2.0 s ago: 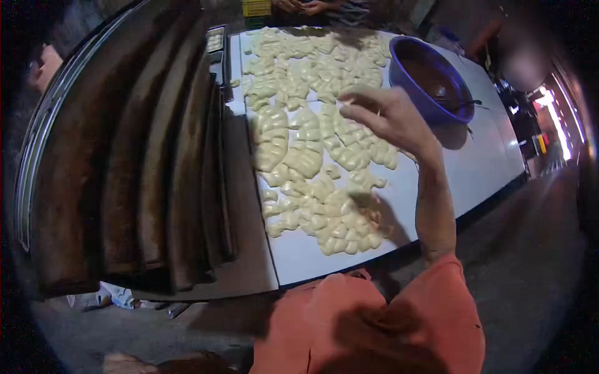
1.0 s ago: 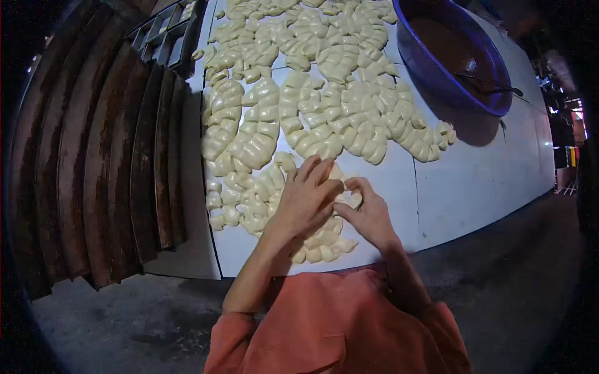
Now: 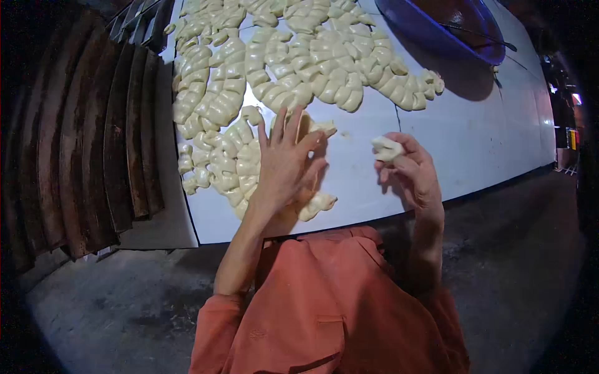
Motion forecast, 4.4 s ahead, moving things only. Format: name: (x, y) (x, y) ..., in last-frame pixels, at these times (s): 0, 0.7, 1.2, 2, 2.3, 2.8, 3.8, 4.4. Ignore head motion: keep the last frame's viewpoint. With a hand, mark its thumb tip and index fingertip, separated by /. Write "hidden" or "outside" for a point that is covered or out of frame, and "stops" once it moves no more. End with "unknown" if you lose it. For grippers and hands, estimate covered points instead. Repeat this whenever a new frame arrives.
pale dough piece: (387, 149) (385, 150) (432, 120) (443, 32) (437, 52) (375, 96) (369, 141) hidden
left hand: (319, 158)/(320, 134) (373, 158)/(364, 139) (451, 138)/(425, 89) (403, 132)/(397, 122) (421, 72)/(427, 77) (366, 105)/(364, 99) (365, 142)/(367, 136) (295, 144)/(286, 125)
right hand: (391, 157)/(384, 138) (387, 150)/(385, 139) (452, 107)/(442, 100) (435, 21)/(433, 24) (443, 30)/(436, 33) (373, 114)/(377, 94) (363, 133)/(370, 129) (323, 144)/(324, 124)

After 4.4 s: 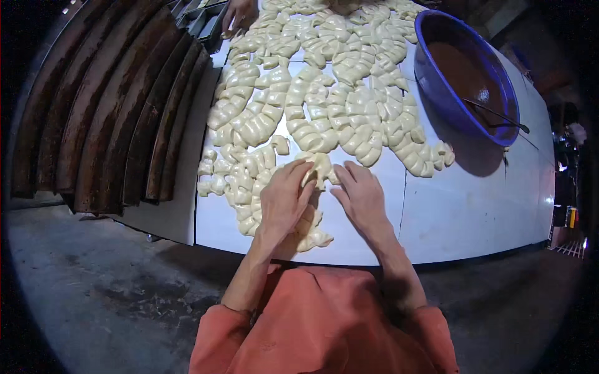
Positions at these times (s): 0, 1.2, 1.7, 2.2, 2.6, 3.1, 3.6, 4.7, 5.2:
pale dough piece: (318, 239) (324, 237) (358, 242) (381, 204) (429, 174) (454, 109) (435, 136) (348, 160) (360, 181)
left hand: (312, 182)/(309, 163) (317, 249)/(322, 215) (325, 252)/(328, 227) (370, 207)/(363, 180) (422, 195)/(406, 153) (386, 192)/(383, 182) (418, 143)/(425, 145) (344, 154)/(341, 148) (364, 187)/(368, 174)
right hand: (336, 188)/(341, 171) (321, 245)/(327, 229) (364, 257)/(356, 238) (378, 210)/(381, 202) (452, 153)/(447, 149) (451, 109)/(449, 108) (451, 115)/(446, 115) (349, 173)/(344, 159) (364, 164)/(367, 164)

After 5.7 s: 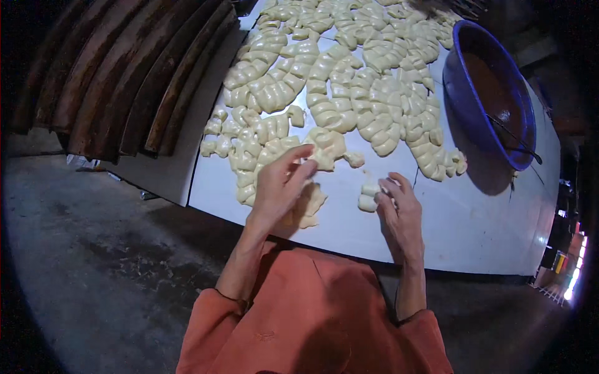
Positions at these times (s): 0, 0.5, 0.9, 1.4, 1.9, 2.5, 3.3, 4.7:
pale dough piece: hidden (310, 197) (323, 197) (349, 216) (343, 211) (366, 194) (437, 188) (396, 151)
left hand: (311, 163)/(310, 150) (283, 198)/(284, 184) (308, 201)/(318, 188) (306, 195)/(305, 190) (327, 219)/(331, 197) (340, 236)/(343, 176) (448, 208)/(444, 150) (383, 153)/(386, 149)
right hand: (382, 196)/(382, 187) (306, 200)/(317, 194) (325, 187)/(327, 187) (350, 212)/(351, 205) (335, 216)/(341, 212) (377, 199)/(371, 186) (460, 176)/(451, 169) (388, 166)/(399, 145)

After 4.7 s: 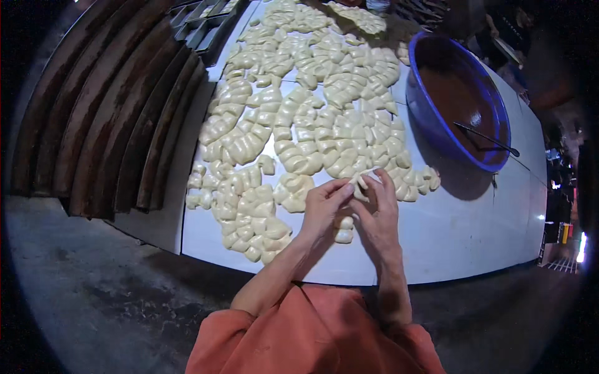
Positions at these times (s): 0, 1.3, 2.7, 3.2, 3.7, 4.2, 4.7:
pale dough piece: (362, 184) (359, 223) (360, 236) stops
pale dough piece: hidden hidden (302, 249) (305, 252) (339, 230) (369, 211) (457, 137)
left hand: (350, 187)/(354, 182) (356, 214)/(361, 209) (283, 250)/(287, 226) (299, 259)/(297, 233) (315, 268)/(306, 223) (362, 217)/(345, 178) (398, 216)/(398, 191)
right hand: (357, 199)/(365, 177) (363, 232)/(369, 222) (302, 250)/(309, 242) (304, 254)/(308, 242) (348, 235)/(341, 215) (364, 215)/(370, 208) (472, 128)/(466, 128)

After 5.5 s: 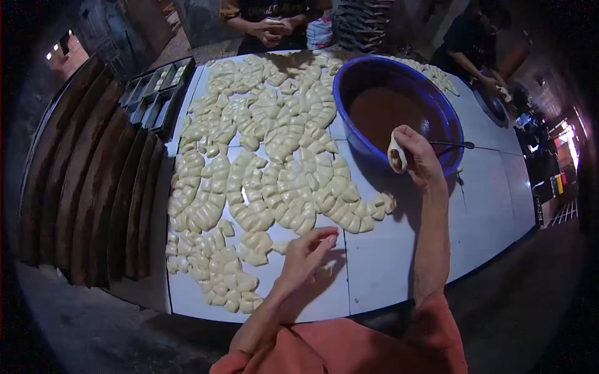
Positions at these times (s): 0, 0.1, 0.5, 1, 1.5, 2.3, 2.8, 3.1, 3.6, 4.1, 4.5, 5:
pale dough piece: (397, 154) (381, 175) (313, 224) (304, 238) (319, 253) (320, 274) (313, 274) stops
pale dough piece: hidden hidden hidden hidden hidden hidden (260, 305) (258, 295) (271, 302) (282, 302) (281, 278) (322, 263)
left hand: (332, 238)/(334, 232) (341, 219)/(349, 213) (299, 226)/(304, 222) (298, 224)/(302, 221) (317, 252)/(324, 247) (314, 284)/(312, 267) (237, 294)/(231, 285) (246, 306)/(237, 294) (267, 311)/(256, 292) (273, 307)/(267, 295) (287, 300)/(261, 267) (330, 265)/(304, 223)
right hand: (392, 135)/(391, 140) (385, 152)/(382, 154) (314, 240)/(321, 213) (309, 252)/(306, 230) (323, 243)/(331, 236) (323, 284)/(320, 264) (278, 305)/(280, 290) (260, 298)/(262, 291) (274, 304)/(279, 291) (279, 310)/(282, 305) (288, 281)/(282, 263) (323, 263)/(325, 252)

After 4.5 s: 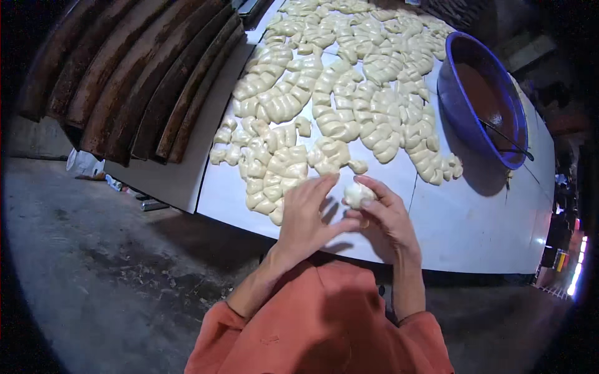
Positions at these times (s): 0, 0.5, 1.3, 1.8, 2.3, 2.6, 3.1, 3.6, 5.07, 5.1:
pale dough piece: (358, 195) (413, 190) (477, 131) (461, 158) (411, 161) (406, 170) (409, 191) (393, 221) stops
pale dough piece: hidden (308, 221) (308, 221) (308, 221) (308, 221) (308, 221) (308, 221) hidden (325, 222) (325, 222)
left hand: (353, 224)/(338, 178) (421, 194)/(403, 144) (422, 192)/(421, 177) (446, 156)/(451, 157) (409, 163)/(407, 157) (403, 156)/(402, 155) (406, 189)/(412, 187) (364, 192)/(363, 180) (321, 229)/(313, 193) (320, 228)/(312, 194)
right hand: (363, 201)/(356, 182) (404, 194)/(408, 184) (473, 132)/(472, 132) (471, 142)/(467, 142) (408, 174)/(414, 160) (408, 182)/(407, 166) (411, 182)/(418, 182) (396, 225)/(397, 217) (324, 225)/(326, 213) (324, 225)/(326, 213)

